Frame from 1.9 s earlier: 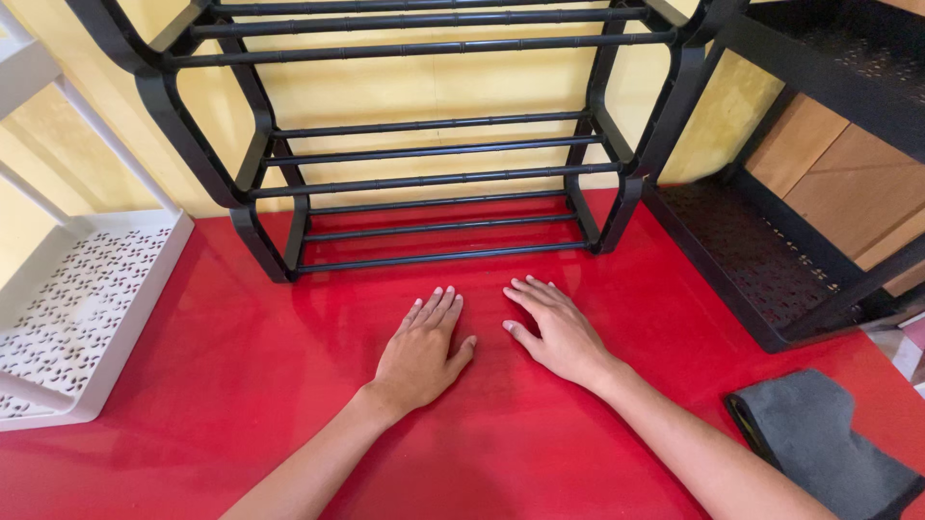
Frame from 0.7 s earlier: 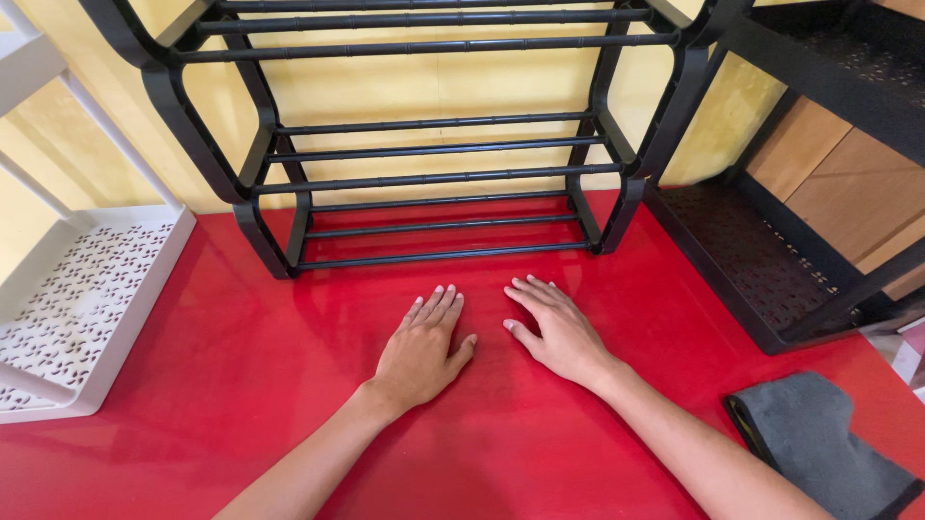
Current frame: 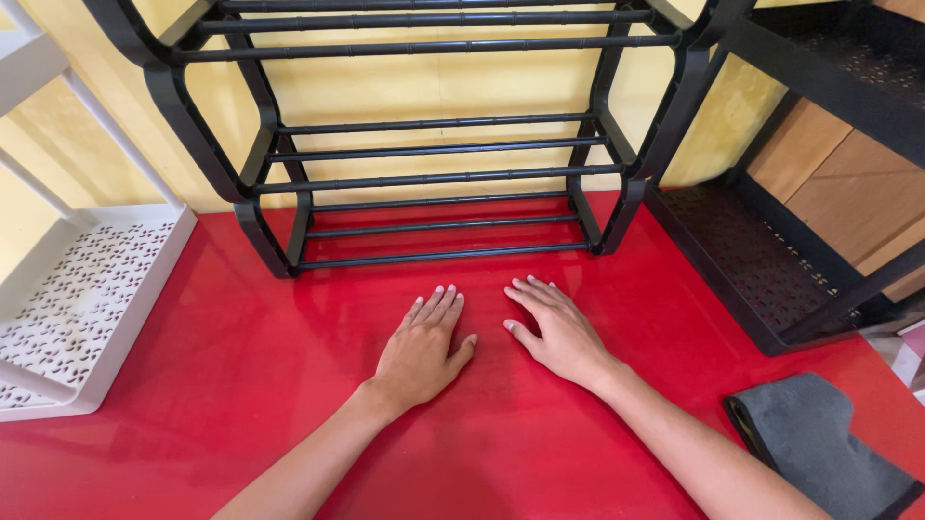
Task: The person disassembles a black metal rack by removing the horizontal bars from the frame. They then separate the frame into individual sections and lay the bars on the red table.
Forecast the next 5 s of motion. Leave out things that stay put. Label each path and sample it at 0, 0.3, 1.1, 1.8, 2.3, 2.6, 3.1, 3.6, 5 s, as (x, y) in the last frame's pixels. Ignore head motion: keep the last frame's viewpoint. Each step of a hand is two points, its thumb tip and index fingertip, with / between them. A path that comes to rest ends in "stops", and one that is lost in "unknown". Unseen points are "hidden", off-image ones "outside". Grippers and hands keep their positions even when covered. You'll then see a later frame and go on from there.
black metal shoe rack: (437, 134) (437, 134) (437, 134) (437, 134) (437, 134) (430, 98) (432, 104) (403, 96) (467, 234)
right hand: (508, 325)/(510, 288) (508, 325)/(510, 288) (508, 327)/(509, 288) (493, 311)/(488, 270) (598, 83)/(605, 34) (672, 91)/(752, 26) (648, 126)/(645, 111) (652, 150)/(647, 136) (667, 423)/(664, 401)

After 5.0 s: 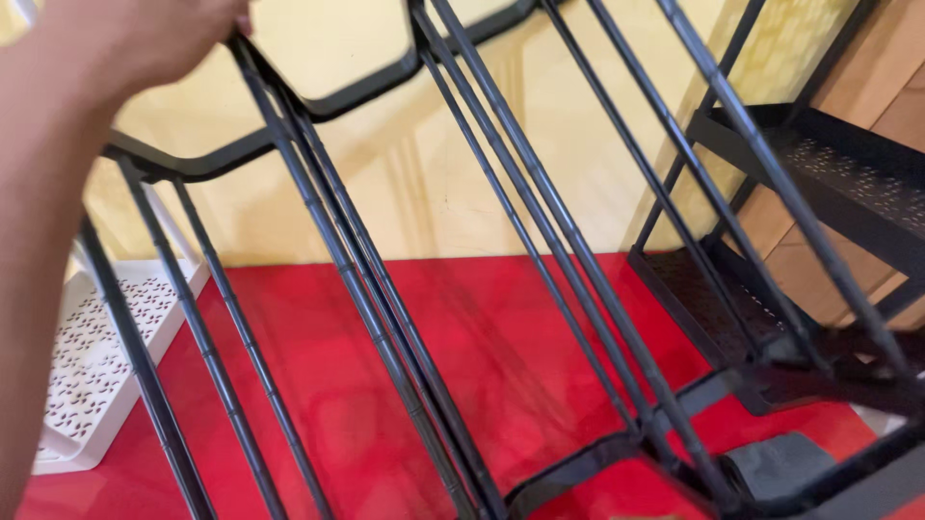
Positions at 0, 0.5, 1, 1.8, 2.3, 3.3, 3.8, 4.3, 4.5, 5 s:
black metal shoe rack: (462, 296) (474, 336) (485, 361) (489, 356) (487, 318) (476, 315) (473, 320) stops
right hand: (650, 488)/(646, 465) (725, 517)/(716, 489) outside/(761, 491) (721, 291)/(707, 259) (591, 209)/(617, 228) (599, 220)/(604, 244) (596, 216)/(606, 233) (598, 226)/(608, 248) (612, 208)/(608, 219) (600, 210)/(601, 230)

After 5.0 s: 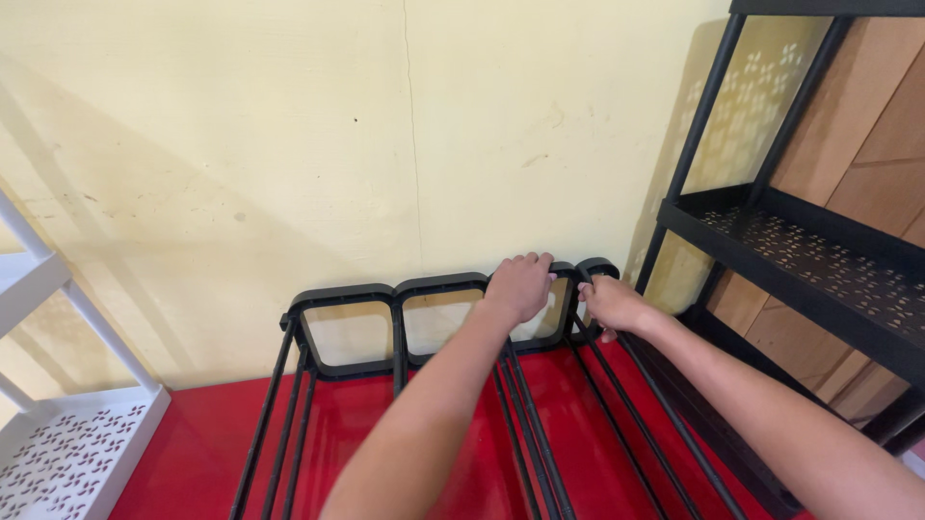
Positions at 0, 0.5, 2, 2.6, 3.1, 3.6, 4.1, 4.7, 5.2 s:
left hand: (555, 276)/(545, 267) (482, 289)/(474, 272) (483, 290)/(487, 272) (481, 290)/(482, 274) (483, 290)/(482, 272) (475, 296)/(463, 280) (397, 307)/(381, 282) (370, 318)/(377, 282) (366, 320)/(389, 287)
right hand: (580, 283)/(583, 301) (522, 282)/(545, 282) (494, 303)/(499, 298) (494, 289)/(491, 301) (493, 288)/(494, 302) (486, 291)/(490, 306) (486, 298)/(501, 310) (381, 316)/(403, 333) (393, 310)/(392, 322)

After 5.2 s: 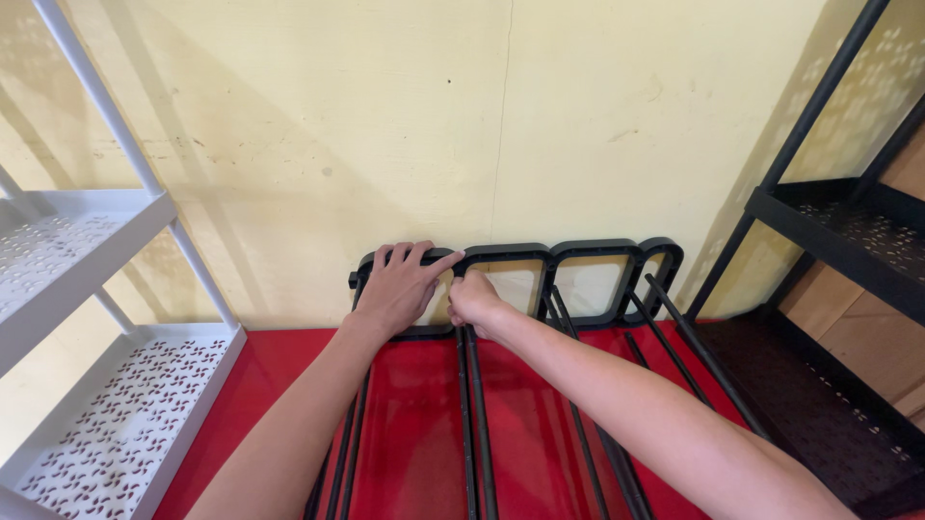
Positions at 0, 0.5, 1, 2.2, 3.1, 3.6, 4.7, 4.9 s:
black metal shoe rack: (517, 380) (519, 378) (516, 380) (518, 387) (516, 395) stops
left hand: (433, 283)/(459, 253) (429, 282)/(455, 251) (431, 275)/(452, 252) (390, 276)/(391, 249) (360, 286)/(365, 302) (353, 283)/(363, 297) (356, 284)/(364, 308) (356, 283)/(365, 307)
right hand: (454, 277)/(452, 289) (445, 274)/(441, 282) (445, 285)/(453, 285) (466, 324)/(469, 331) (393, 282)/(380, 245) (369, 281)/(376, 258) (360, 283)/(372, 258) (360, 281)/(372, 258)

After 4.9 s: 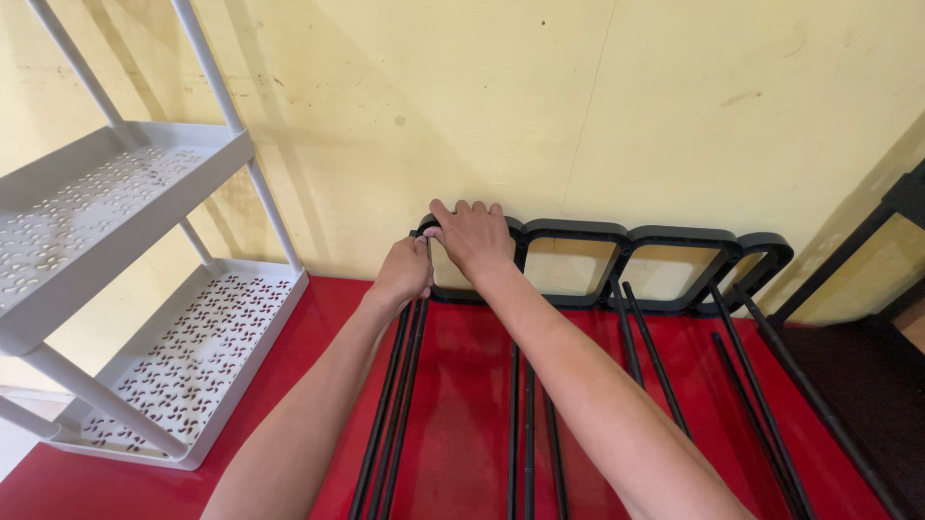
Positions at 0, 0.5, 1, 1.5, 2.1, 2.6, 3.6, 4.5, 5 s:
left hand: (423, 235)/(430, 261) (424, 234)/(430, 260) (424, 239)/(426, 266) (435, 229)/(441, 253) (423, 230)/(417, 252) (416, 243)/(398, 235) (433, 271)/(426, 282) (495, 298)/(475, 283) (529, 267)/(526, 286)
right hand: (427, 234)/(441, 211) (428, 234)/(441, 210) (430, 232)/(443, 211) (437, 216)/(445, 209) (458, 229)/(455, 211) (524, 243)/(512, 214) (531, 260)/(532, 226) stops

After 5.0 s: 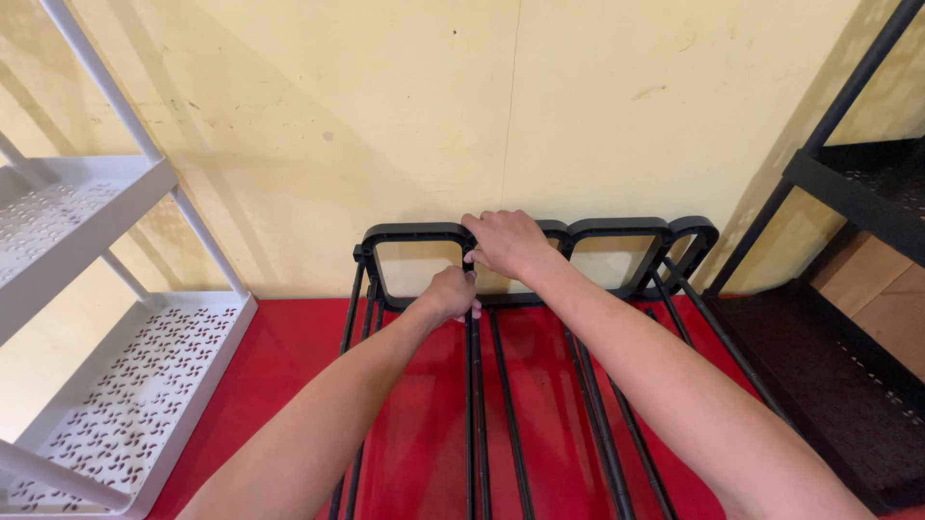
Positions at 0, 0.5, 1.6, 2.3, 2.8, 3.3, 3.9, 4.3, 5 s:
left hand: (474, 271)/(473, 291) (473, 276)/(468, 291) (470, 273)/(465, 289) (455, 337)/(442, 318) (464, 326)/(448, 308) (447, 292)/(431, 279) (491, 262)/(495, 243) (489, 257)/(524, 224) (466, 241)/(509, 213)
right hand: (469, 261)/(474, 226) (466, 261)/(472, 226) (465, 260)/(474, 224) (468, 258)/(474, 222) (469, 255)/(474, 222) (532, 263)/(535, 229) (581, 236)/(604, 222) (570, 289)/(587, 279) (557, 294)/(575, 285)

